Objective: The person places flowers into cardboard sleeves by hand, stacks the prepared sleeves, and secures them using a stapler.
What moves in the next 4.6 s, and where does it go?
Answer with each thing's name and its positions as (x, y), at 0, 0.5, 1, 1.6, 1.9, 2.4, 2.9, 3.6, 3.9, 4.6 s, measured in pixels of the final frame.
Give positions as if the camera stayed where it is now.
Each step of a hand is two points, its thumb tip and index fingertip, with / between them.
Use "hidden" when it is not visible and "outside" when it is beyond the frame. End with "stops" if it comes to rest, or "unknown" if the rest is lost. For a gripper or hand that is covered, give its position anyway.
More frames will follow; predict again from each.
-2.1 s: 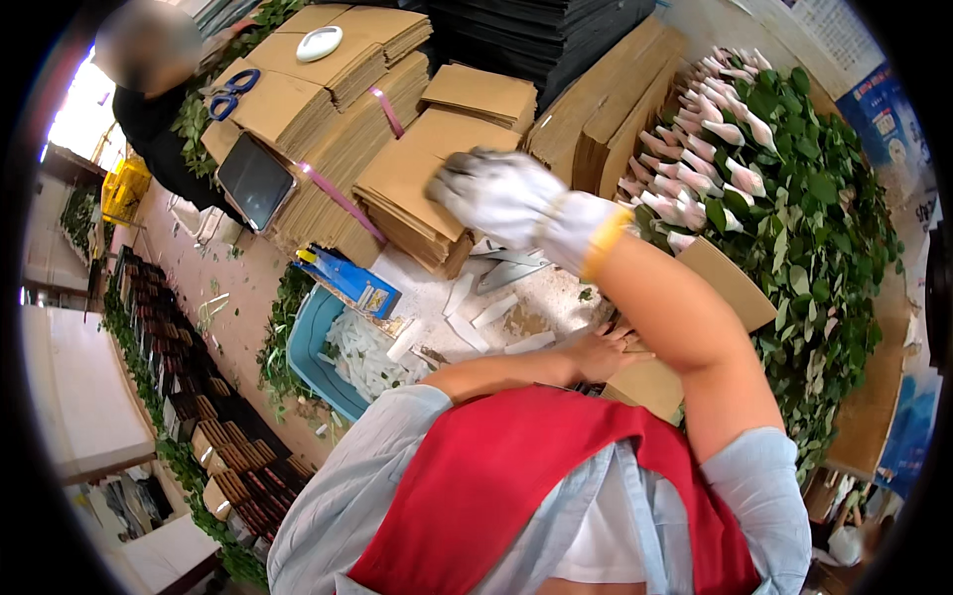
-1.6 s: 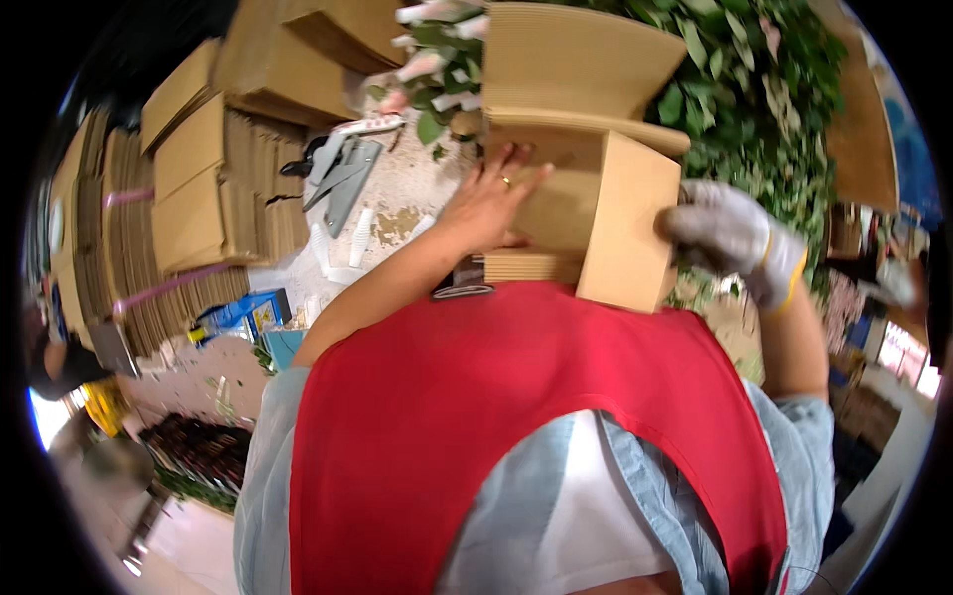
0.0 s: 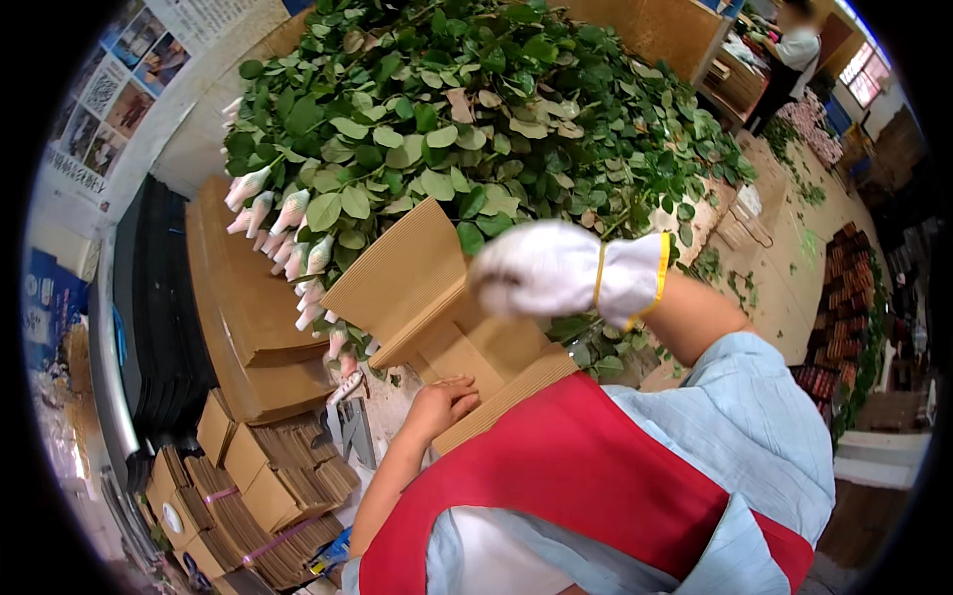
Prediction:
corrugated cardboard sheet: (402, 271) (402, 271) (409, 292) stops
leafy pink rose: hidden hidden hidden (314, 134) (388, 130) (380, 130) (560, 344) (543, 348) (547, 348) (551, 344)
leafy pink rose: hidden hidden hidden hidden hidden hidden hidden (304, 51) (374, 215) (375, 206)
left hand: (473, 399)/(472, 391) (496, 413)/(490, 394) (503, 414)/(487, 401) (485, 409)/(482, 401) (483, 400)/(481, 391) (489, 392)/(488, 383) (502, 415)/(502, 395) (494, 424)/(491, 402) (487, 419)/(485, 400) (486, 420)/(487, 393)
right hand: (497, 297)/(485, 284) (541, 412)/(538, 404) (490, 320)/(470, 304) (343, 134)/(324, 118) (429, 125)/(421, 127) (422, 108)/(408, 108) (532, 268)/(516, 262) (372, 33)/(345, 21) (424, 177)/(381, 171) outside

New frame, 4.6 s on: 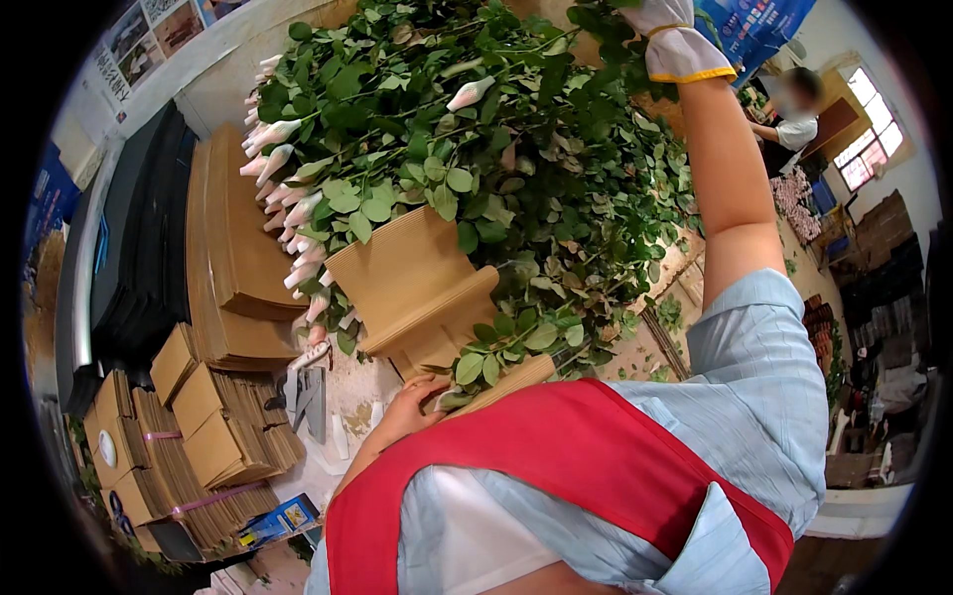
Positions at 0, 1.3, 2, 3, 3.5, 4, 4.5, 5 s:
leafy pink rose: (573, 42) (535, 111) (528, 49) (569, 98) (489, 350) (495, 352) hidden hidden
leafy pink rose: hidden hidden hidden hidden hidden (417, 180) (516, 340) (500, 343)
leafy pink rose: hidden hidden hidden hidden hidden hidden (419, 207) (446, 223)
right hand: outside (521, 101)/(515, 88) (551, 60)/(549, 56) (599, 123)/(604, 119) (506, 338)/(496, 331) (441, 150)/(437, 145) (539, 319)/(534, 314) (521, 241)/(517, 221)

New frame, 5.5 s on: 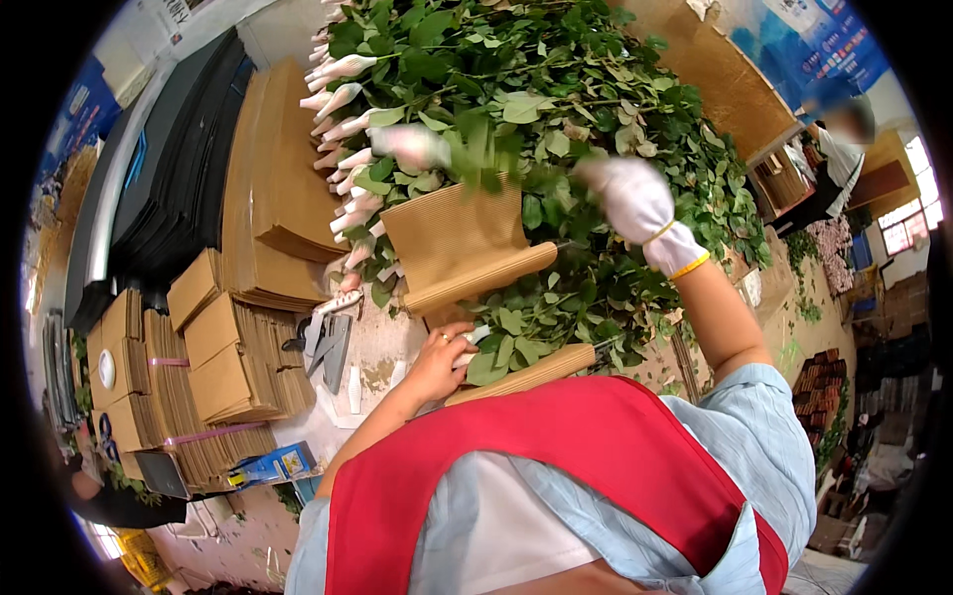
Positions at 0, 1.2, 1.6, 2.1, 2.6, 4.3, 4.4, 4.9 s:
leafy pink rose: (529, 164) (553, 296) (532, 324) (532, 324) hidden hidden hidden hidden
leafy pink rose: hidden (492, 246) (486, 248) (593, 201) (546, 298) (515, 292) stops
bunch of white bud nets: hidden hidden hidden hidden hidden (448, 344) (447, 345) (427, 340)
left hand: (463, 366)/(473, 351) (466, 361)/(464, 328) (462, 370)/(465, 330) (459, 370)/(458, 337) (468, 372)/(470, 334) (462, 342)/(451, 321) (451, 335)/(439, 331) (405, 330)/(405, 336)
right hand: (602, 178)/(583, 163) (631, 261)/(628, 255) (557, 211)/(547, 196) (663, 198)/(633, 171) (593, 282)/(572, 269) (516, 359)/(488, 346) (511, 352)/(487, 340) (502, 344)/(488, 331)

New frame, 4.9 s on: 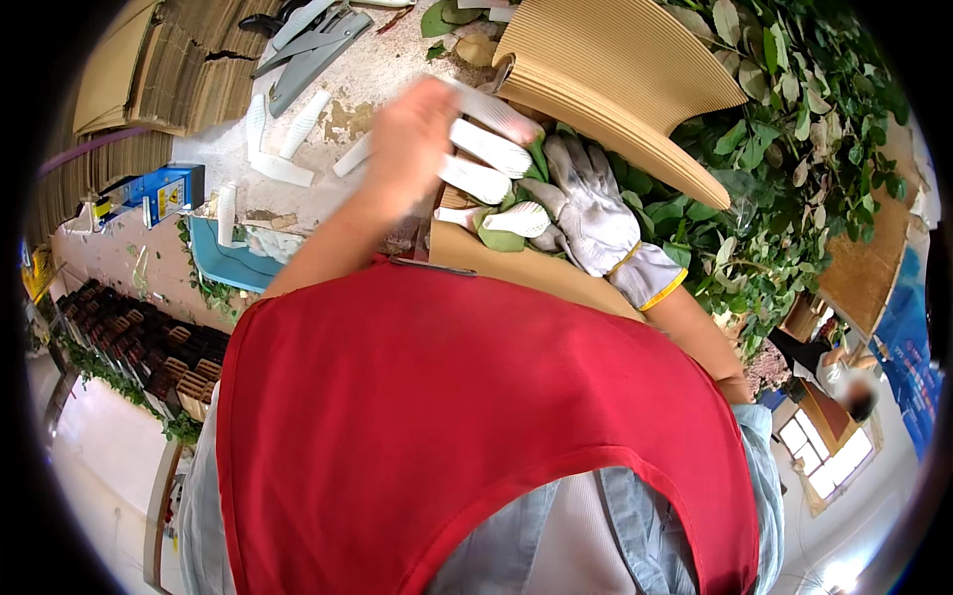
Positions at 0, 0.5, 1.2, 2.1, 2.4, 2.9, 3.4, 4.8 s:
corrugated cardboard sheet: (610, 59) (610, 59) (610, 59) (610, 59) (610, 59) (610, 59) (610, 59) (664, 78)
leafy pink rose: (588, 156) (596, 155) (584, 155) (606, 171) stops
leafy pink rose: (563, 226) (566, 226) (567, 221) (565, 215) (642, 111) (642, 111) (651, 105) (593, 188)
bunch of white bud nets: (482, 143) (356, 128) (297, 123) stops
white bud nets: (491, 220) (491, 220) (512, 205) hidden hidden hidden hidden hidden
left hand: (438, 88)/(429, 93) (361, 134)/(355, 110) (481, 217)/(472, 187) (474, 229)/(507, 189) (463, 218)/(498, 192) (480, 197)/(516, 171) (498, 179)/(525, 151) (417, 150)/(417, 132)
right hand: (536, 198)/(531, 168) (547, 214)/(533, 178) (557, 220)/(538, 174) (543, 229)/(567, 218) (547, 192)/(553, 180) (544, 166)/(554, 160) (605, 84)/(629, 87) (703, 149)/(708, 112)

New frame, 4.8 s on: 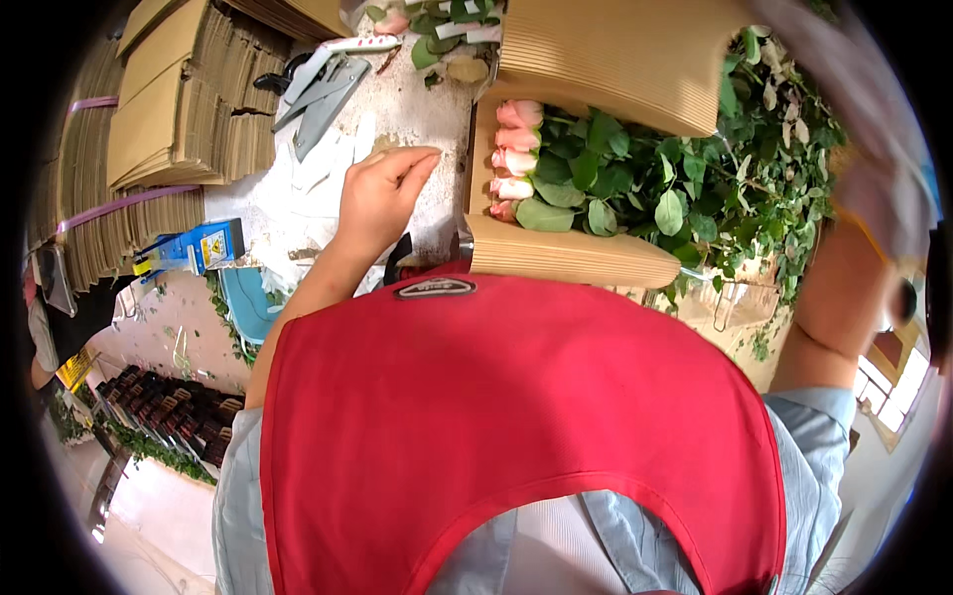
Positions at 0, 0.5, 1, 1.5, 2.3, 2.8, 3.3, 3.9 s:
small cardboard insert: (155, 146) (155, 146) (155, 146) (143, 145) (535, 162) (544, 181) (702, 204) (702, 204)
corrugated cardboard sheet: (618, 48) (550, 172) (577, 159) stops
corrugated cardboard sheet: (569, 256) (603, 269) (541, 258) (574, 219) (573, 253) (571, 245) stops
leafy pink rose: hidden hidden hidden hidden hidden hidden (732, 51) (790, 157)
left hand: (436, 167)/(431, 153) (449, 235)/(491, 224) (453, 233)/(480, 215) (492, 229)/(496, 209) (467, 266)/(483, 228) (483, 186)/(500, 194) (478, 218)/(510, 135) (495, 172)/(510, 173)
right hand: (667, 90)/(661, 59) (536, 213)/(492, 167) (608, 260)/(589, 208) (209, 110)/(126, 123) (554, 176)/(561, 189) (540, 183)/(561, 164) (737, 51)/(735, 36) (822, 223)/(824, 205)

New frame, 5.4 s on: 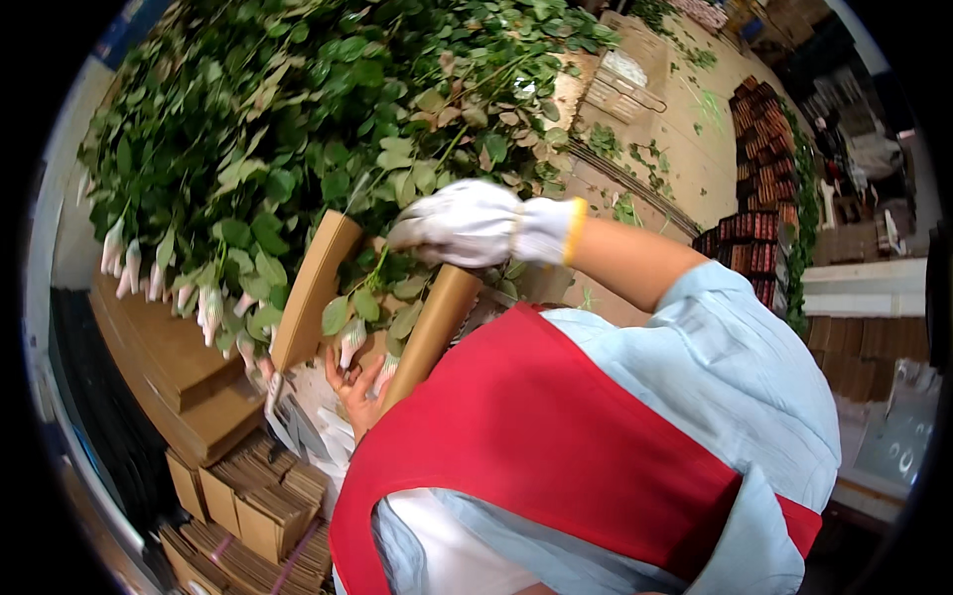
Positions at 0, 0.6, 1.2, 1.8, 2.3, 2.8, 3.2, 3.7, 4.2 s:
leafy pink rose: (424, 297) (422, 278) (415, 274) hidden hidden hidden hidden hidden hidden
leafy pink rose: (390, 250) (410, 255) (410, 251) (394, 262) (407, 254) stops
leafy pink rose: hidden hidden (302, 65) (426, 260) (443, 48) (98, 89) hidden hidden hidden
leafy pink rose: hidden hidden hidden hidden hidden hidden (157, 140) (136, 81) (203, 128)
left hand: (392, 376)/(380, 359) (398, 377)/(386, 355) (406, 374)/(389, 346) (383, 370)/(368, 346) (382, 352)/(377, 335) (395, 355)/(383, 333) (390, 357)/(367, 344) stops
right hand: (438, 252)/(406, 245) (397, 162)/(382, 154) (397, 9)/outside (467, 229)/(467, 222) (540, 3)/outside (114, 75)/(120, 69) (188, 112)/(178, 112) (185, 8)/(159, 15) (249, 109)/(241, 95)

